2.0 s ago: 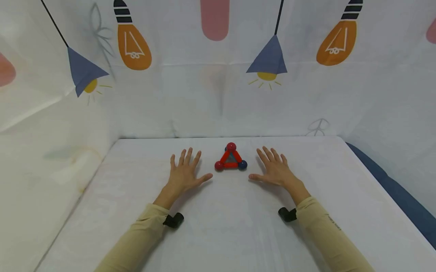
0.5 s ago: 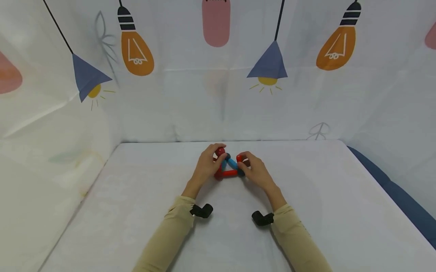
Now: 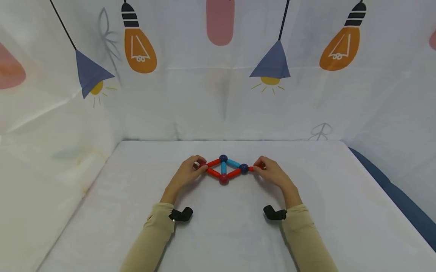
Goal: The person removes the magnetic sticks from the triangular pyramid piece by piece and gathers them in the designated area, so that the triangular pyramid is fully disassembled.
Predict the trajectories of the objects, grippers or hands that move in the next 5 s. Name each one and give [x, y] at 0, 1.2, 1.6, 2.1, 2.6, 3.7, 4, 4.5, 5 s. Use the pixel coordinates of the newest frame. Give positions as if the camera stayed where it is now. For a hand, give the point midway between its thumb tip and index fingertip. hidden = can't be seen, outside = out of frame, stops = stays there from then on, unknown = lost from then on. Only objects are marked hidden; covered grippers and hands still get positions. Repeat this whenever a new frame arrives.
red magnetic ball: [202, 165] [203, 171] [203, 173] [199, 156] stops
red magnetic stick: [213, 173] [214, 178] [213, 178] [214, 180] [215, 178] [216, 178] [215, 178] [212, 178] [195, 167]
red magnetic stick: [253, 168] [261, 181] stops
left hand: [206, 165] [204, 174] [203, 174] [200, 157] [199, 151] [218, 180] [218, 180] [214, 180] [198, 169]
right hand: [255, 168] [219, 163] [217, 183] [219, 185] [223, 186] stops

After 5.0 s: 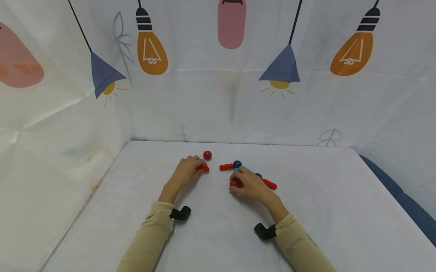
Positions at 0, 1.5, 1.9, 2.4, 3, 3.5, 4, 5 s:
red magnetic ball: [234, 183] [235, 195] [235, 196] [236, 195] [236, 196] [237, 196] [236, 196] [242, 199]
dark blue magnetic ball: [237, 164] [237, 171] [237, 172] [236, 171] [237, 172] [237, 172] [237, 173] [230, 176]
red magnetic stick: [226, 167] [228, 173] [228, 174] [221, 170] [208, 167] [203, 170] [201, 170] [198, 171]
red magnetic stick: [270, 184] [275, 192] [276, 191] [276, 191] hidden hidden hidden hidden
light blue magnetic stick: [236, 170] [236, 182] [237, 183] [236, 183] [237, 183] [237, 183] [237, 183] [236, 188]
left hand: [204, 171] [230, 175] [229, 176] [223, 173] [209, 169] [202, 172] [200, 170] [232, 179]
right hand: [231, 189] [237, 172] [238, 172] [238, 172] [240, 173] [243, 178] stops

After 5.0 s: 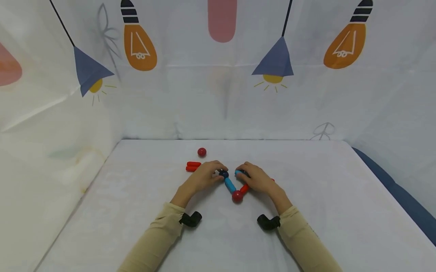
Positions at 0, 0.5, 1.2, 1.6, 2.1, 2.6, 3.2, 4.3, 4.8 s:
red magnetic ball: [237, 196] [237, 197] [237, 196] [236, 196] [234, 191] [232, 189] [230, 186] [230, 181] [236, 181]
dark blue magnetic ball: [224, 174] [222, 174] [216, 164] [213, 157] [214, 152] stops
red magnetic stick: [245, 189] hidden hidden hidden hidden hidden hidden hidden [243, 179]
light blue magnetic stick: [230, 185] [229, 186] [224, 187] [226, 188] [222, 186] [221, 185] [218, 184] [203, 174] [193, 173]
light blue magnetic stick: [240, 173] [240, 174] [241, 174] [242, 174] [243, 174] [243, 173] [245, 171] [247, 169] [249, 165]
left hand: [226, 176] [225, 178] [219, 166] [215, 158] [215, 154] [215, 153] [226, 184] [207, 178] [196, 176]
right hand: [236, 176] [228, 181] [223, 190] [229, 196] [225, 194] [224, 192] [224, 190] [228, 184] [236, 183]

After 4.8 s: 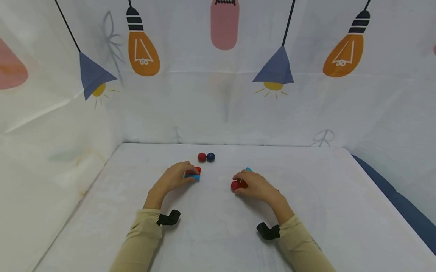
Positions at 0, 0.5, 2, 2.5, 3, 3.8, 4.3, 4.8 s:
red magnetic ball: [236, 186] [235, 186] [224, 185] [222, 175] [223, 160] [220, 157] stops
red magnetic stick: [243, 184] [245, 182] [235, 184] [234, 185] [232, 186] [222, 195] [224, 196] [224, 197]
light blue magnetic stick: [249, 170] hidden hidden hidden hidden [224, 178] stops
left hand: [197, 180] [197, 181] [228, 187] [227, 178] [226, 162] [222, 157] [223, 164] [230, 185]
right hand: [236, 188] [242, 187] [230, 187] [230, 188] [228, 191] [218, 200] [225, 192] [228, 201]

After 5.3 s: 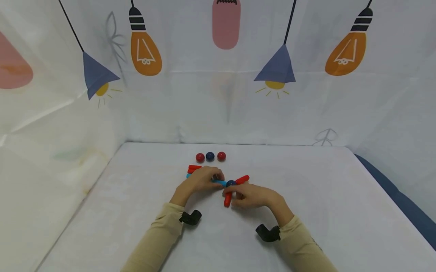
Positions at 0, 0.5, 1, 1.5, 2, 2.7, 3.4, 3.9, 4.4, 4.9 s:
red magnetic stick: [242, 180] [221, 176] [226, 179] [223, 179] [224, 179] [224, 180] [224, 180] [224, 180] [221, 182] [221, 183]
red magnetic stick: [228, 199] [241, 186] stops
light blue magnetic stick: [220, 182] [219, 184] [222, 186] [216, 184] [199, 178] [196, 181] [196, 180] [191, 180] [187, 179] [187, 179]
left hand: [223, 186] [220, 189] [225, 190] [217, 188] [200, 181] [195, 182] [196, 180] [222, 181] [225, 186] [224, 187]
right hand: [229, 203] [242, 197] [233, 187] [233, 186] [234, 187] [234, 186] [234, 186] [234, 187] stops

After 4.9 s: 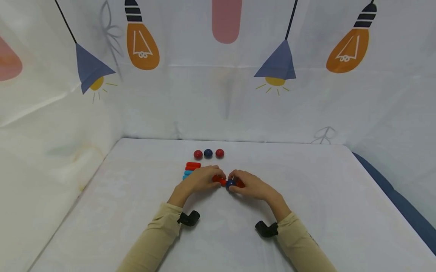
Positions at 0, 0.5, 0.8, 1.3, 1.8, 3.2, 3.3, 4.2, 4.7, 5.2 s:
dark blue magnetic ball: [231, 184] [230, 184] [230, 184] [231, 184] [230, 184] [229, 184] [229, 184] [232, 170] [233, 157] [235, 155]
red magnetic stick: [220, 181] [219, 182] [219, 183] [212, 181] [198, 180] hidden hidden [188, 184] stops
left hand: [223, 185] [222, 186] [221, 188] [214, 185] [198, 183] [219, 181] [227, 184] [235, 174] [236, 159] [236, 155]
right hand: [229, 186] [229, 186] [229, 186] [230, 185] [230, 186] [237, 193] [236, 193] [239, 195] stops

